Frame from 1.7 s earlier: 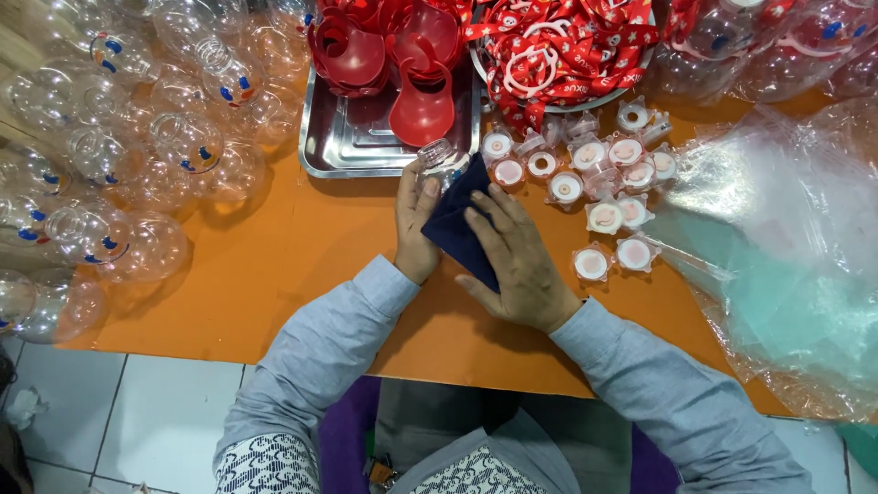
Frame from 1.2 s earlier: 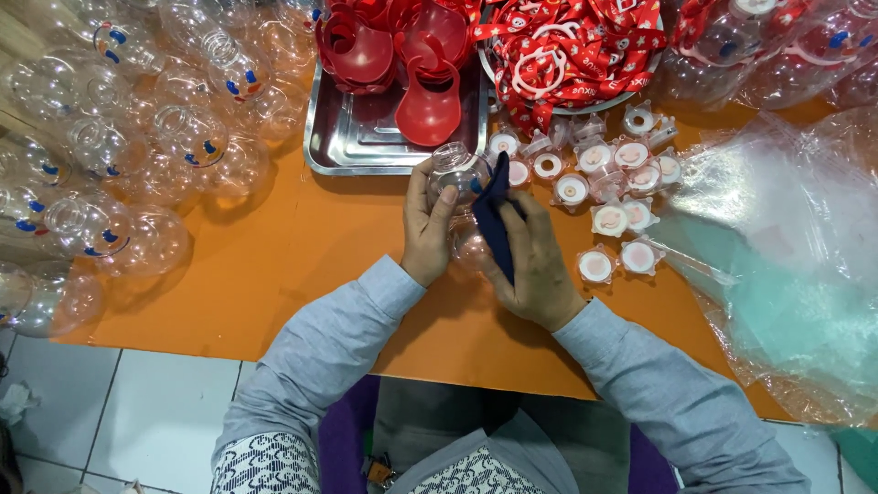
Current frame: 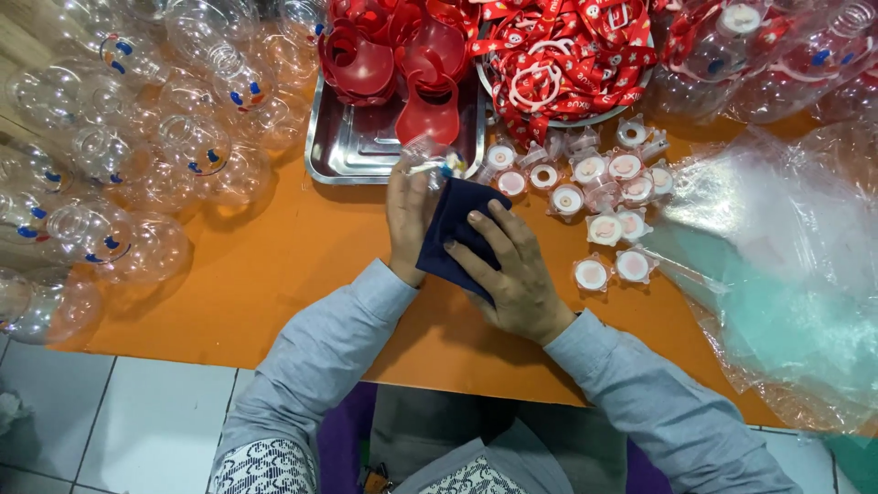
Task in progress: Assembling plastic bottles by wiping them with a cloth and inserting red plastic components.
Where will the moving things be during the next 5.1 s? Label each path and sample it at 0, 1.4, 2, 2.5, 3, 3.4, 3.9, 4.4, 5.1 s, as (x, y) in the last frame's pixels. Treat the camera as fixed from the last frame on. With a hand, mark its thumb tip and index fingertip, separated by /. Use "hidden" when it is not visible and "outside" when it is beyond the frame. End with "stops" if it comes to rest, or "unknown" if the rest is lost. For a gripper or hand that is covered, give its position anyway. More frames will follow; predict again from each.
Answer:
clear gourd-shaped plastic bottle: (444, 192) (464, 213) (458, 205) (463, 212) (437, 177) (463, 213) stops
navy blue cloth: (461, 233) (500, 206) (472, 227) (489, 217) (452, 234) (497, 205) (514, 213) (518, 226) (501, 214)
left hand: (418, 178)/(425, 155) (433, 196)/(450, 166) (429, 193)/(446, 168) (439, 198)/(448, 167) (393, 166)/(415, 145) (431, 202)/(444, 161) (452, 226)/(435, 159) (444, 223)/(436, 160) (445, 197)/(455, 165)
right hand: (461, 283)/(450, 238) (458, 279)/(497, 203) (465, 282)/(459, 230) (455, 273)/(485, 211) (449, 270)/(440, 234) (459, 284)/(497, 201) (477, 245)/(480, 228) (472, 241)/(470, 209) (465, 258)/(496, 198)

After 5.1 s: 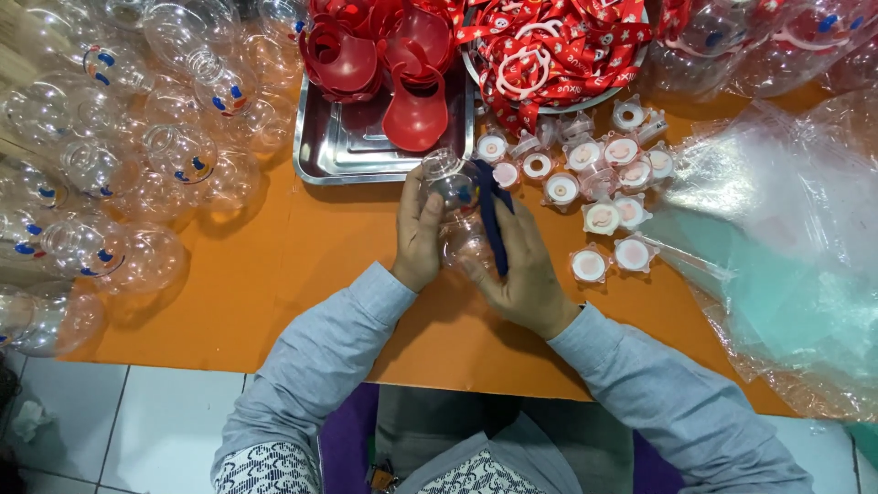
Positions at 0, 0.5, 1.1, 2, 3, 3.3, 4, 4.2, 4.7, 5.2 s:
clear gourd-shaped plastic bottle: (458, 213) (453, 212) (460, 213) (465, 219) (452, 205) (420, 178) (451, 201) (461, 215) (436, 193) (430, 185)
navy blue cloth: (491, 211) (474, 221) (478, 227) (498, 216) (480, 216) (443, 219) (463, 224) (497, 212) (497, 210) (453, 218)
left hand: (432, 197)/(442, 163) (428, 198)/(442, 164) (449, 193)/(456, 167) (413, 195)/(444, 162) (426, 193)/(435, 154) (380, 184)/(389, 153) (417, 188)/(427, 153) (412, 191)/(439, 156) (394, 196)/(393, 150) (415, 185)/(387, 154)
right hand: (456, 258)/(484, 195) (446, 281)/(469, 218) (455, 264)/(471, 220) (458, 292)/(499, 207) (459, 268)/(479, 206) (431, 281)/(437, 231) (436, 288)/(460, 217) (463, 287)/(495, 194) (460, 253)/(478, 203) (438, 267)/(445, 218)

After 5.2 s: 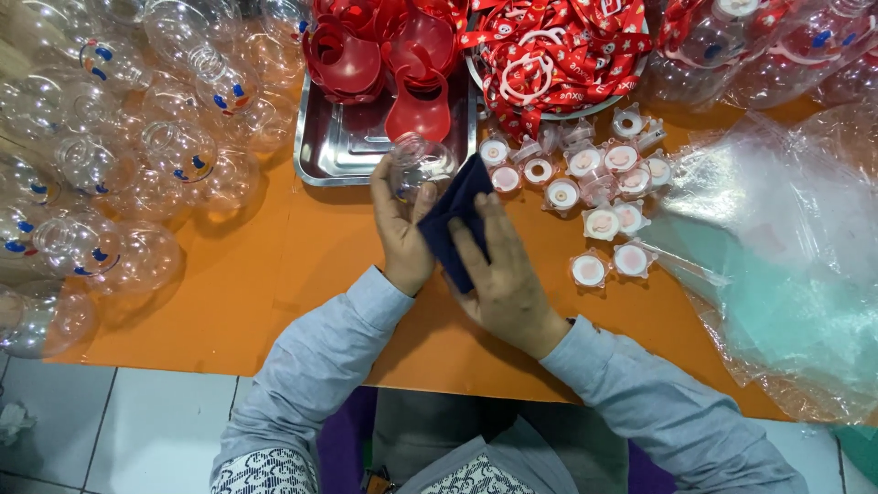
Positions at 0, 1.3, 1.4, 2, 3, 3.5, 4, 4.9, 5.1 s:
clear gourd-shaped plastic bottle: (435, 187) (426, 184) (428, 181) (464, 227) (454, 203) (453, 184) (447, 197) (476, 217) (478, 209)
navy blue cloth: (457, 220) (456, 224) (457, 222) (508, 218) (509, 234) (519, 202) (505, 193) (512, 225) (477, 240)
left hand: (420, 186)/(392, 155) (412, 180)/(383, 159) (405, 178)/(389, 159) (420, 204)/(454, 170) (442, 220)/(406, 155) (448, 205)/(402, 146) (463, 208)/(421, 158) (460, 202)/(462, 171) (450, 198)/(463, 172)
right hand: (441, 269)/(450, 220) (440, 281)/(438, 230) (439, 283)/(437, 234) (524, 244)/(507, 204) (505, 209)/(477, 233) (514, 211)/(498, 215) (515, 239)/(507, 195) (512, 240)/(508, 215) (472, 267)/(463, 240)

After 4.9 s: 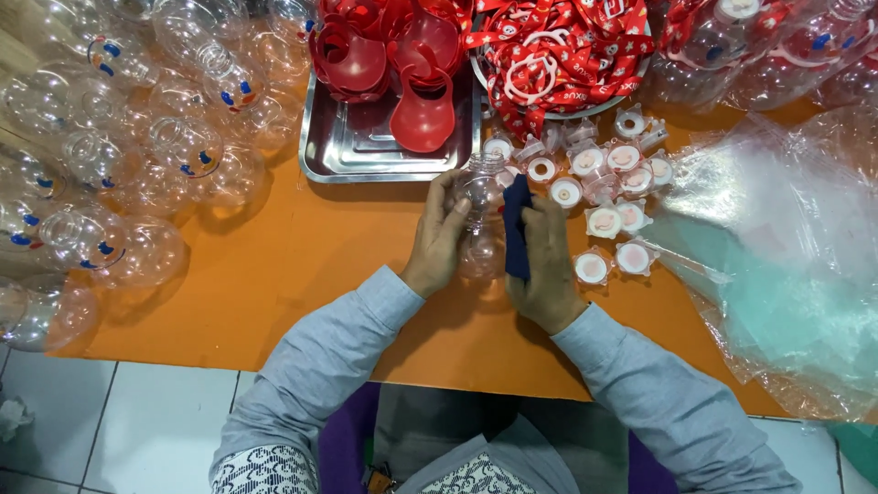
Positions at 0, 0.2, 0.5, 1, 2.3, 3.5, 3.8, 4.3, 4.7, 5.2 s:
clear gourd-shaped plastic bottle: (480, 217) (482, 209) (477, 219) (488, 212) (502, 207) (501, 277) (500, 293) (488, 239) (504, 223) (502, 240)
navy blue cloth: (516, 225) (480, 239) (510, 223) (483, 239) (541, 215) (508, 218) (523, 240) (503, 223) (545, 200) (546, 204)
left hand: (464, 202)/(466, 171) (455, 197)/(467, 172) (438, 191)/(466, 168) (443, 204)/(471, 171) (468, 196)/(473, 161) (485, 283)/(512, 222) (497, 300)/(521, 225) (494, 233)/(487, 173) (518, 257)/(503, 221) (522, 277)/(514, 235)
right hand: (516, 240)/(512, 214) (476, 266)/(467, 239) (517, 238)/(498, 220) (482, 262)/(472, 234) (487, 265)/(547, 200) (548, 193)/(508, 206) (537, 243)/(538, 266) (510, 257)/(490, 219) (518, 237)/(511, 194) (510, 252)/(514, 202)

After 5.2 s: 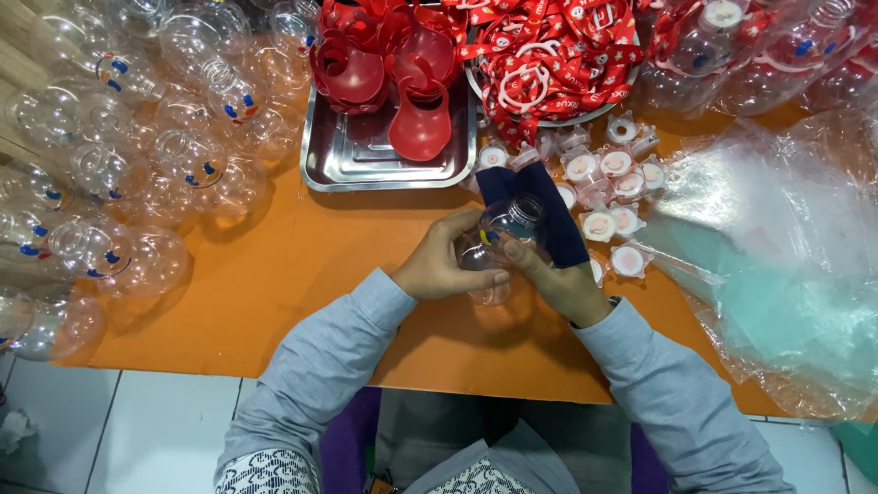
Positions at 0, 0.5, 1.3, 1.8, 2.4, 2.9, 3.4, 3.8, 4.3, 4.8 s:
clear gourd-shaped plastic bottle: (497, 244) (493, 237) (487, 224) (492, 218) (491, 214) (490, 221) (489, 218) (482, 215) (487, 212) (484, 202)
navy blue cloth: (539, 209) (542, 220) (529, 218) (527, 213) (523, 210) (511, 221) (526, 213) (507, 217) (501, 217) (502, 212)
left hand: (517, 280)/(509, 239) (510, 264)/(484, 195) (494, 240)/(480, 197) (514, 261)/(490, 212) (522, 268)/(489, 207) (509, 265)/(485, 213) (516, 268)/(482, 203) (508, 259)/(487, 208) (508, 256)/(488, 207) (504, 252)/(485, 200)
right hand: (505, 255)/(509, 207) (538, 222)/(526, 220) (518, 238)/(533, 188) (523, 237)/(526, 204) (531, 226)/(516, 208) (500, 243)/(507, 212) (528, 224)/(525, 209) (490, 247)/(494, 213) (471, 261)/(482, 219) (475, 255)/(482, 218)

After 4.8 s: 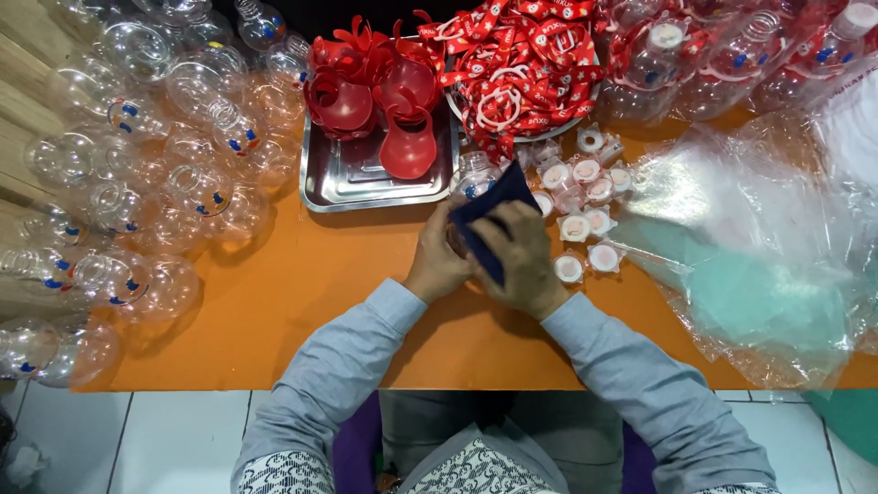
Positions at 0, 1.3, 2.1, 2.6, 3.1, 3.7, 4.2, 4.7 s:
clear gourd-shaped plastic bottle: (473, 209) (481, 222) (483, 214) (483, 217) (468, 225) (463, 203) (442, 198) (453, 199)
navy blue cloth: (490, 215) (512, 226) (511, 218) (514, 223) (498, 220) (478, 233) (477, 223) (517, 211)
left hand: (495, 253)/(474, 207) (484, 272)/(487, 205) (452, 241)/(460, 192) (457, 234)/(460, 193) (463, 239)/(465, 202) (441, 220)/(449, 196) (421, 203)/(437, 184) (429, 206)/(443, 190)
right hand: (468, 256)/(473, 222) (479, 280)/(512, 215) (466, 273)/(510, 214) (474, 276)/(516, 211) (452, 282)/(491, 207) (450, 281)/(470, 217) (496, 251)/(488, 209) (541, 225)/(527, 201)

